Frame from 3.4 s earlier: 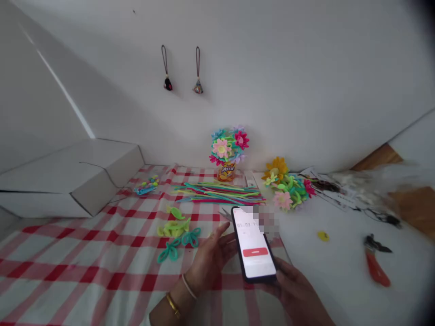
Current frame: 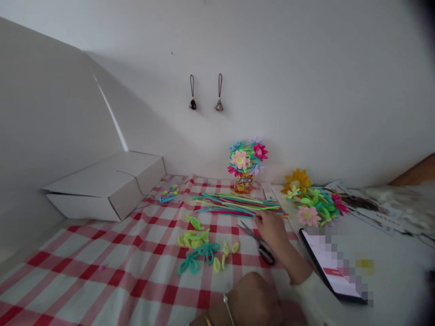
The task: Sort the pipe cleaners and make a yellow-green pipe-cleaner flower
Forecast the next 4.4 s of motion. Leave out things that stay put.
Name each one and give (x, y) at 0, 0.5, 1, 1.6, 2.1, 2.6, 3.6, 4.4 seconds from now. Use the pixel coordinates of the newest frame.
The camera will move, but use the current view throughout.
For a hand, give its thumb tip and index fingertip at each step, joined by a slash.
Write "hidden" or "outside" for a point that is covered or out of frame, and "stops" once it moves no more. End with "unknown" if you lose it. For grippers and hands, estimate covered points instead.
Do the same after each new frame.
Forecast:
pile of multicolored pipe cleaners: (239, 206) (238, 207) (237, 210) (236, 208) (235, 208) (235, 210) (236, 213) (236, 214)
left hand: outside/(271, 322) (285, 320)/(272, 322) (285, 323)/(292, 316) (286, 321)/(291, 311) (281, 322)/(272, 322) (285, 324)/(289, 315) (277, 317)/(263, 318) (281, 322)/(266, 317)
right hand: (256, 216)/(256, 218) (244, 224)/(243, 226) (239, 215)/(237, 214) (244, 210)/(238, 209) (245, 201)/(242, 198) unknown

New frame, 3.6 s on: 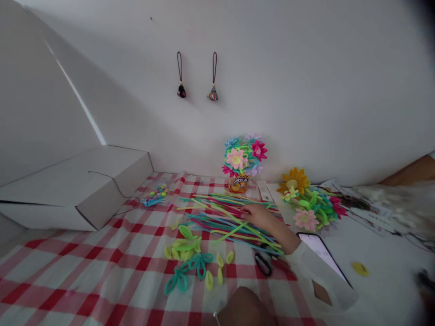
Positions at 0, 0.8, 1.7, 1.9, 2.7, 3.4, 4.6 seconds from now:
pile of multicolored pipe cleaners: (231, 220) (232, 221) (231, 218) (231, 218) (232, 216) (232, 216) (240, 227)
bunch of hot pink pipe cleaners: hidden hidden hidden hidden hidden (258, 222) (243, 228)
left hand: outside outside outside outside outside outside (233, 250)/(231, 234)
right hand: (245, 212)/(242, 214) (253, 218)/(250, 219) (249, 228)/(244, 224) (252, 225)/(244, 222) (246, 225)/(242, 218) (242, 228)/(239, 227) (241, 228)/(242, 235)

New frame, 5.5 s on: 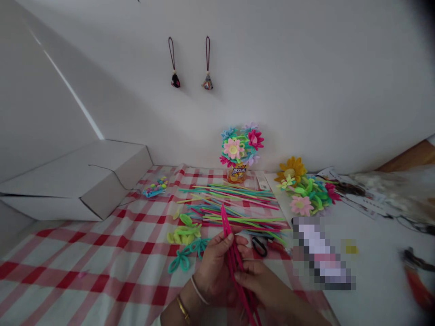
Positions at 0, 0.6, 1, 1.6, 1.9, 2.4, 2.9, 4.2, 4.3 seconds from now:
bunch of hot pink pipe cleaners: (235, 260) (221, 259) (231, 265) (233, 264) (231, 259) (229, 265) (228, 263) (234, 260) (235, 260)
left hand: (233, 234)/(238, 230) (219, 226)/(223, 228) (233, 234)/(235, 235) (233, 233)/(234, 233) (227, 230)/(228, 228) (227, 229)/(230, 235) (225, 229)/(230, 236) (230, 232)/(231, 228) (230, 232)/(231, 227)
right hand: (231, 274)/(230, 284) (275, 231)/(269, 230) (256, 227)/(254, 227) (258, 236)/(254, 238) (246, 268)/(244, 275) (252, 236)/(249, 242) (240, 216)/(238, 216) (255, 194)/(252, 194) (256, 204)/(254, 204)

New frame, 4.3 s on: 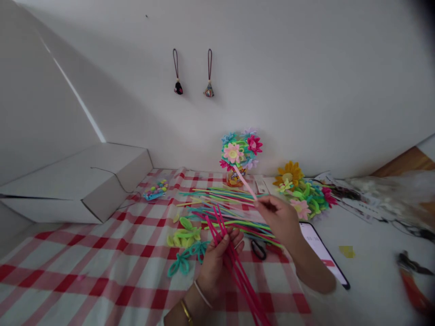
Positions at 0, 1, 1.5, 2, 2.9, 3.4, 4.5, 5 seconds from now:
bunch of hot pink pipe cleaners: (235, 263) (241, 269) (238, 267) (238, 267) (238, 269) (245, 269) (221, 257) (162, 263)
pale pink pipe cleaner: (258, 201) (251, 195) hidden hidden hidden hidden hidden hidden
yellow-green pipe cleaner: hidden hidden hidden (251, 212) (245, 267) (249, 270) (244, 264) (244, 264)
left hand: (229, 235)/(231, 229) (236, 241)/(236, 238) (233, 240)/(234, 237) (233, 239)/(233, 235) (231, 235)/(229, 230) (240, 244)/(238, 235) (216, 234)/(216, 242) unknown
right hand: (255, 206)/(253, 207) (250, 194)/(247, 195) (242, 225)/(241, 226) (248, 213)/(249, 215) (256, 295)/(261, 300) (243, 257)/(249, 264) (235, 292)/(239, 302) (253, 273)/(252, 271)

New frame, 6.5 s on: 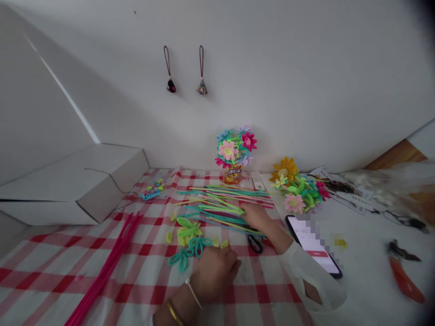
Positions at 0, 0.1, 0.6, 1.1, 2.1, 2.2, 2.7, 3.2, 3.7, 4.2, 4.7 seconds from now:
bunch of light blue pipe cleaners: hidden hidden hidden hidden (232, 201) (232, 202) (228, 228) (227, 241) (232, 244) (224, 249) (214, 245)
left hand: (238, 260)/(234, 267) (244, 275)/(239, 280) (243, 285)/(238, 285) (241, 287)/(237, 287) (240, 286)/(237, 286) (240, 286)/(236, 286) (220, 228)/(222, 237) (224, 233)/(223, 239) (224, 235)/(220, 243) (222, 232)/(225, 232) (215, 227)/(216, 228)

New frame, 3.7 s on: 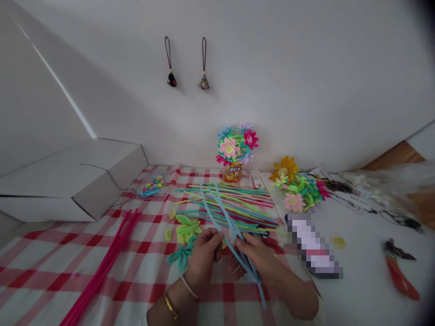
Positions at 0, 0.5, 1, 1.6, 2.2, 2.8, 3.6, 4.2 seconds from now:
bunch of light blue pipe cleaners: (232, 242) (224, 247) (215, 243) (219, 253) stops
left hand: (225, 233)/(220, 241) (222, 230)/(226, 231) (215, 225)/(216, 226) (219, 228)/(222, 232) (223, 232)/(226, 232) (221, 229)/(222, 231) (222, 232)/(222, 234) (223, 232)/(222, 231)
right hand: (232, 241)/(230, 243) (228, 255)/(226, 259) (237, 277)/(237, 280) (248, 231)/(248, 233) (249, 222)/(247, 224) (244, 226)/(243, 230) (248, 211)/(249, 208) (254, 210)/(251, 214)

